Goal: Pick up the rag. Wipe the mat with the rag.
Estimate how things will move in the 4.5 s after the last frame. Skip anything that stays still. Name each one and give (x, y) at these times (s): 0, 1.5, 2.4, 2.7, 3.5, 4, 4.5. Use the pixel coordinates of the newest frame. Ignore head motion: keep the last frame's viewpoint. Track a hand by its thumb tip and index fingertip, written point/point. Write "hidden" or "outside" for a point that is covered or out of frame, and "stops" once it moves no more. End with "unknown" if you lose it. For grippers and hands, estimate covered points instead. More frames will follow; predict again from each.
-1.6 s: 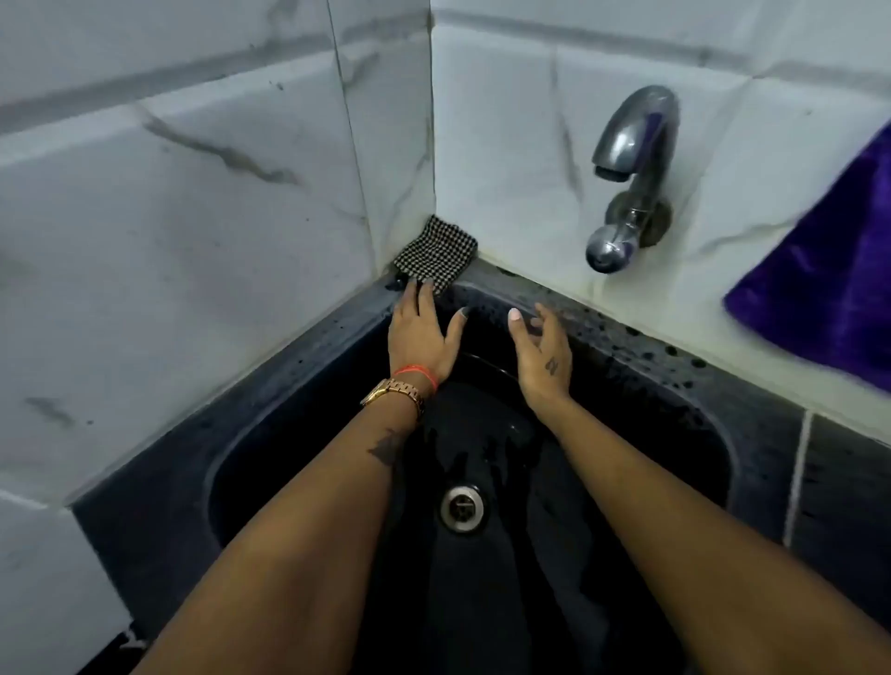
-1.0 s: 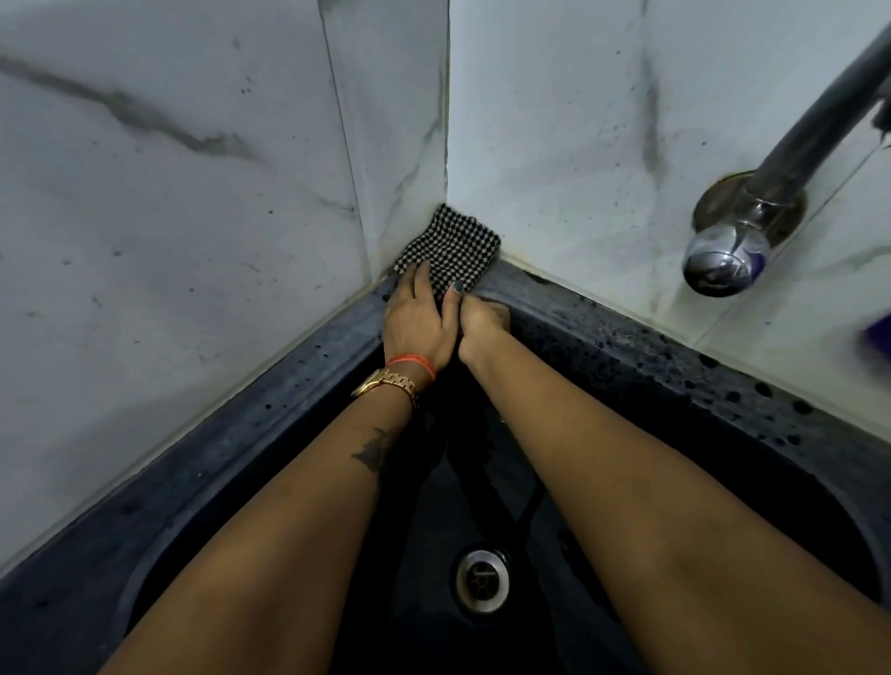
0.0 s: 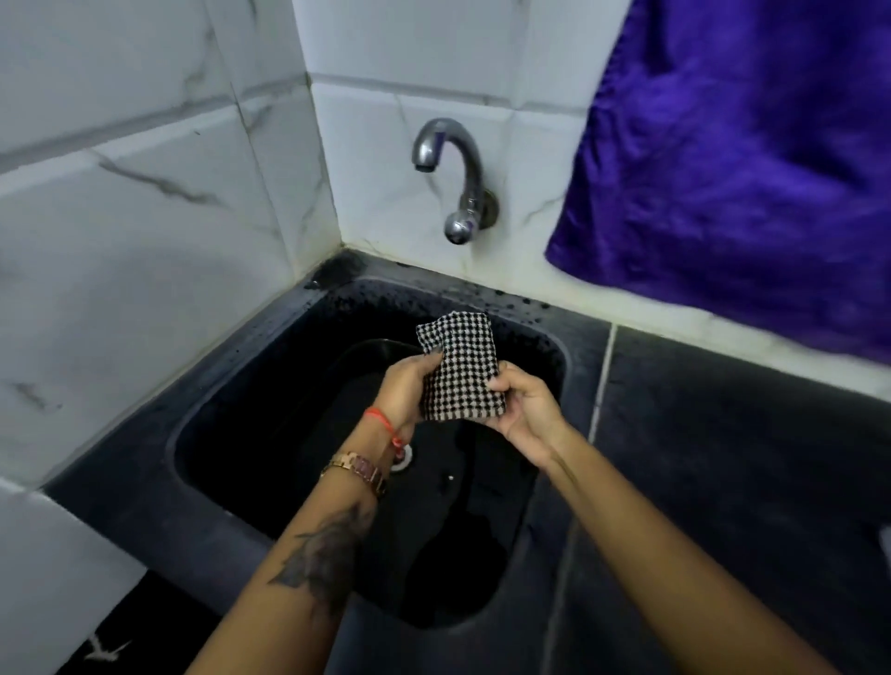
black-and-white checkered rag: (459, 366) outside outside outside outside outside outside
left hand: (440, 358)/(457, 362) outside/(854, 557) outside/(835, 555) outside/(829, 555) outside/(829, 553) outside/(832, 555) outside/(829, 556)
right hand: (484, 387)/(485, 373) outside outside outside outside outside outside

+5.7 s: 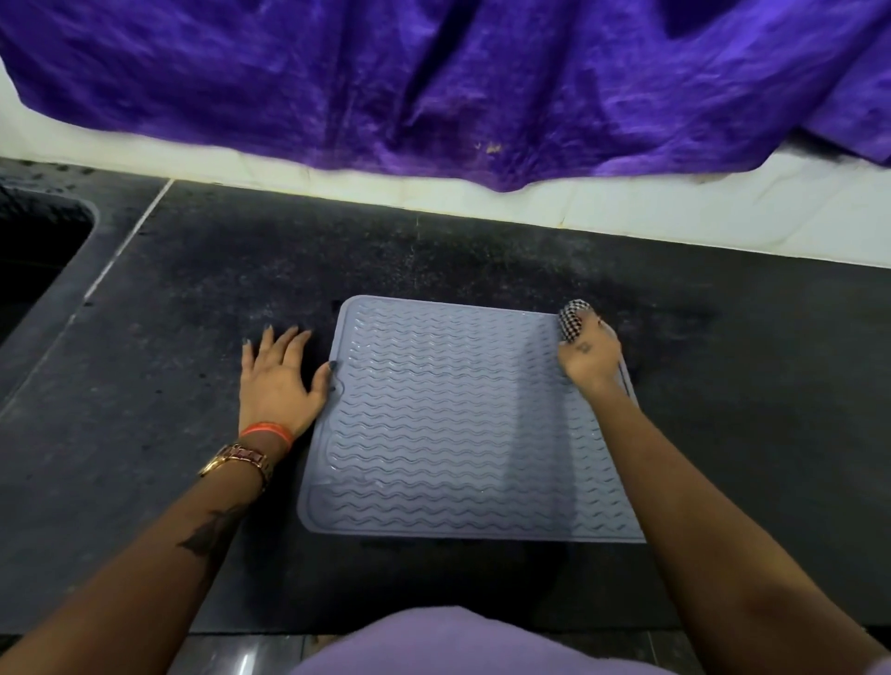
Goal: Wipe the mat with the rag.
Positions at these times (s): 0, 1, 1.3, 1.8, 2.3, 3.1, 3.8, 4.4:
black-and-white checkered rag: (575, 320) (444, 308) (415, 308) (378, 282) (355, 317) (358, 327) (362, 327) (368, 387)
left hand: (328, 362)/(304, 331) (324, 356)/(304, 329) (323, 359)/(305, 328) (322, 359)/(304, 328) (323, 359)/(307, 327) (320, 363)/(306, 323) (309, 367)/(301, 324) (299, 376)/(301, 323)
right hand: (563, 342)/(579, 315) (452, 322)/(468, 284) (418, 327)/(424, 289) (389, 305)/(394, 270) (387, 344)/(353, 304) (383, 353)/(350, 315) (362, 328)/(373, 301) (356, 379)/(338, 361)

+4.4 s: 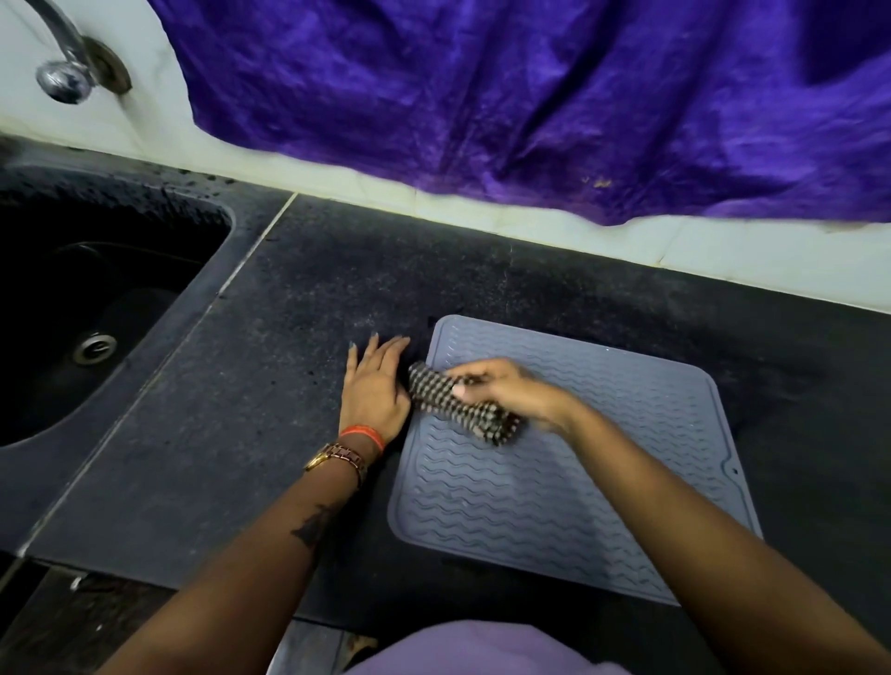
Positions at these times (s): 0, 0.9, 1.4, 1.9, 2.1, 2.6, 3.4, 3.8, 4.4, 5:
black-and-white checkered rag: (462, 405) (436, 385) (469, 333) (447, 388) (464, 377) (451, 399) (415, 456) (424, 426) (422, 433) (434, 424)
left hand: (395, 384)/(403, 335) (392, 380)/(402, 337) (392, 375)/(401, 336) (394, 374)/(401, 334) (396, 370)/(400, 334) (415, 369)/(399, 338) (424, 374)/(397, 340) stops
right hand: (453, 395)/(436, 376) (438, 404)/(441, 359) (457, 333)/(474, 307) (453, 410)/(446, 365) (474, 396)/(463, 354) (470, 416)/(455, 378) (456, 469)/(402, 444) (459, 446)/(423, 409) (450, 461)/(418, 415) (451, 441)/(427, 398)

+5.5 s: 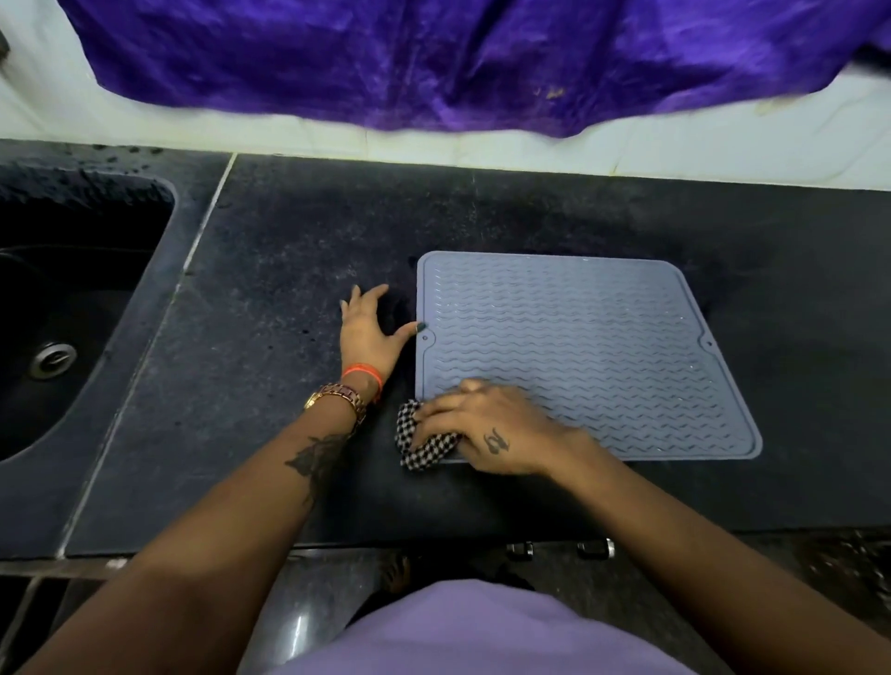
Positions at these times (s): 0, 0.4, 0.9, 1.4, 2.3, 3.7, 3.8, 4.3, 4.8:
black-and-white checkered rag: (423, 436) (519, 378) (445, 373) (475, 375) (495, 401) (521, 389) (499, 369) (534, 384) (470, 424)
left hand: (418, 320)/(382, 285) (419, 323)/(382, 287) (416, 335)/(389, 295) (419, 333)/(390, 295) (418, 335)/(394, 298) (420, 336)/(400, 302) stops
right hand: (460, 430)/(406, 432) (516, 384)/(501, 354) (441, 368)/(448, 337) (458, 374)/(457, 354) (501, 408)/(484, 370) (544, 410)/(533, 371) (520, 393)/(515, 354) (560, 402)/(549, 358) (502, 427)/(470, 390)

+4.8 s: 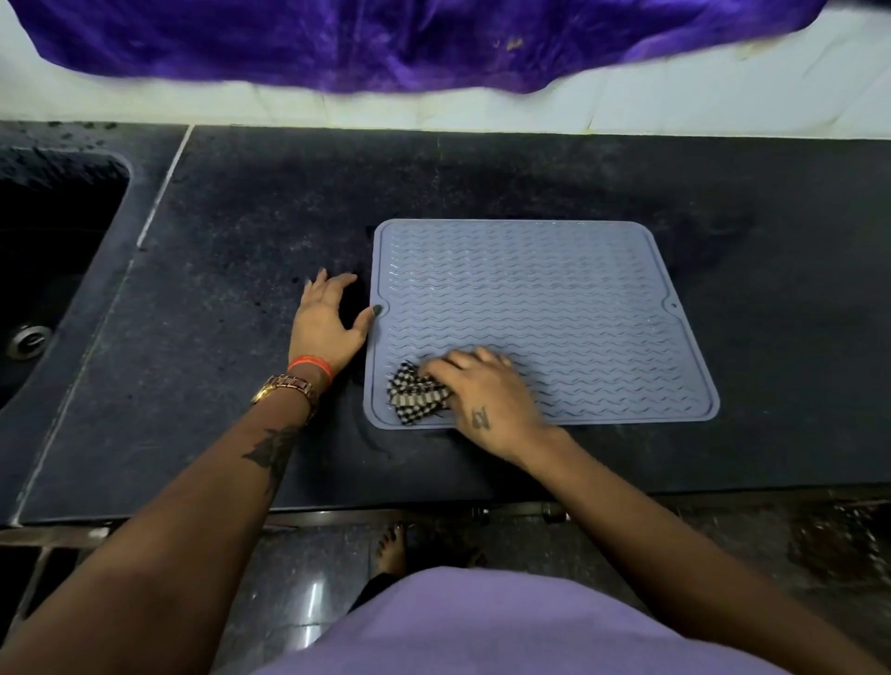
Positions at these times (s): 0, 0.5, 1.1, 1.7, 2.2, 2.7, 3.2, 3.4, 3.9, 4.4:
black-and-white checkered rag: (418, 392) (420, 388) (580, 368) (595, 369) (592, 361) (691, 324) (642, 342) (614, 334) (660, 343) (665, 316)
left hand: (375, 307)/(353, 275) (386, 298)/(372, 267) (443, 320)/(413, 284) (441, 318)/(417, 285) (505, 301)/(474, 265) (549, 306)/(529, 276) stops
right hand: (451, 395)/(418, 359) (456, 403)/(437, 366) (598, 388)/(601, 350) (610, 388)/(615, 353) (608, 381)/(614, 347) (699, 335)/(716, 312) (642, 368)/(669, 344) (617, 343)/(630, 324) (653, 366)/(679, 344) (665, 335)/(686, 317)

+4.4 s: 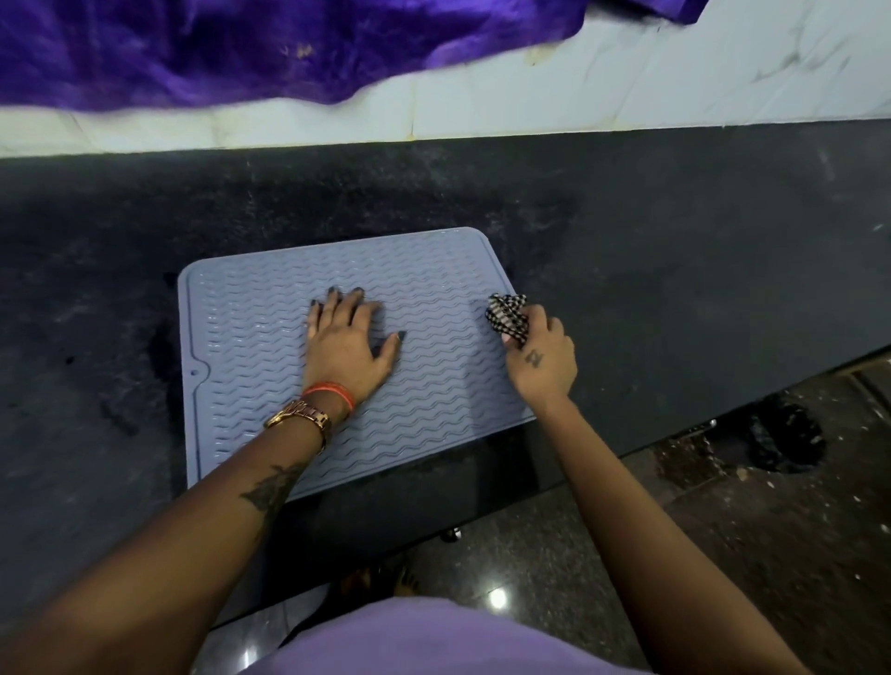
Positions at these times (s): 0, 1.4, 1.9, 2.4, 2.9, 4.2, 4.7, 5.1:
black-and-white checkered rag: (508, 317) (483, 313) (518, 342) (541, 353) (502, 324) (490, 257) (435, 252) (436, 233)
left hand: (396, 330)/(374, 301) (398, 331)/(375, 301) (396, 332)/(373, 302) (395, 331)/(372, 301) (391, 327)/(371, 299) (385, 324)/(356, 291) stops
right hand: (511, 336)/(526, 315) (488, 331)/(501, 303) (521, 366)/(530, 344) (546, 356)/(555, 338) (506, 313)/(508, 297) (486, 253)/(496, 241) (437, 241)/(434, 227) (440, 245)/(437, 230)

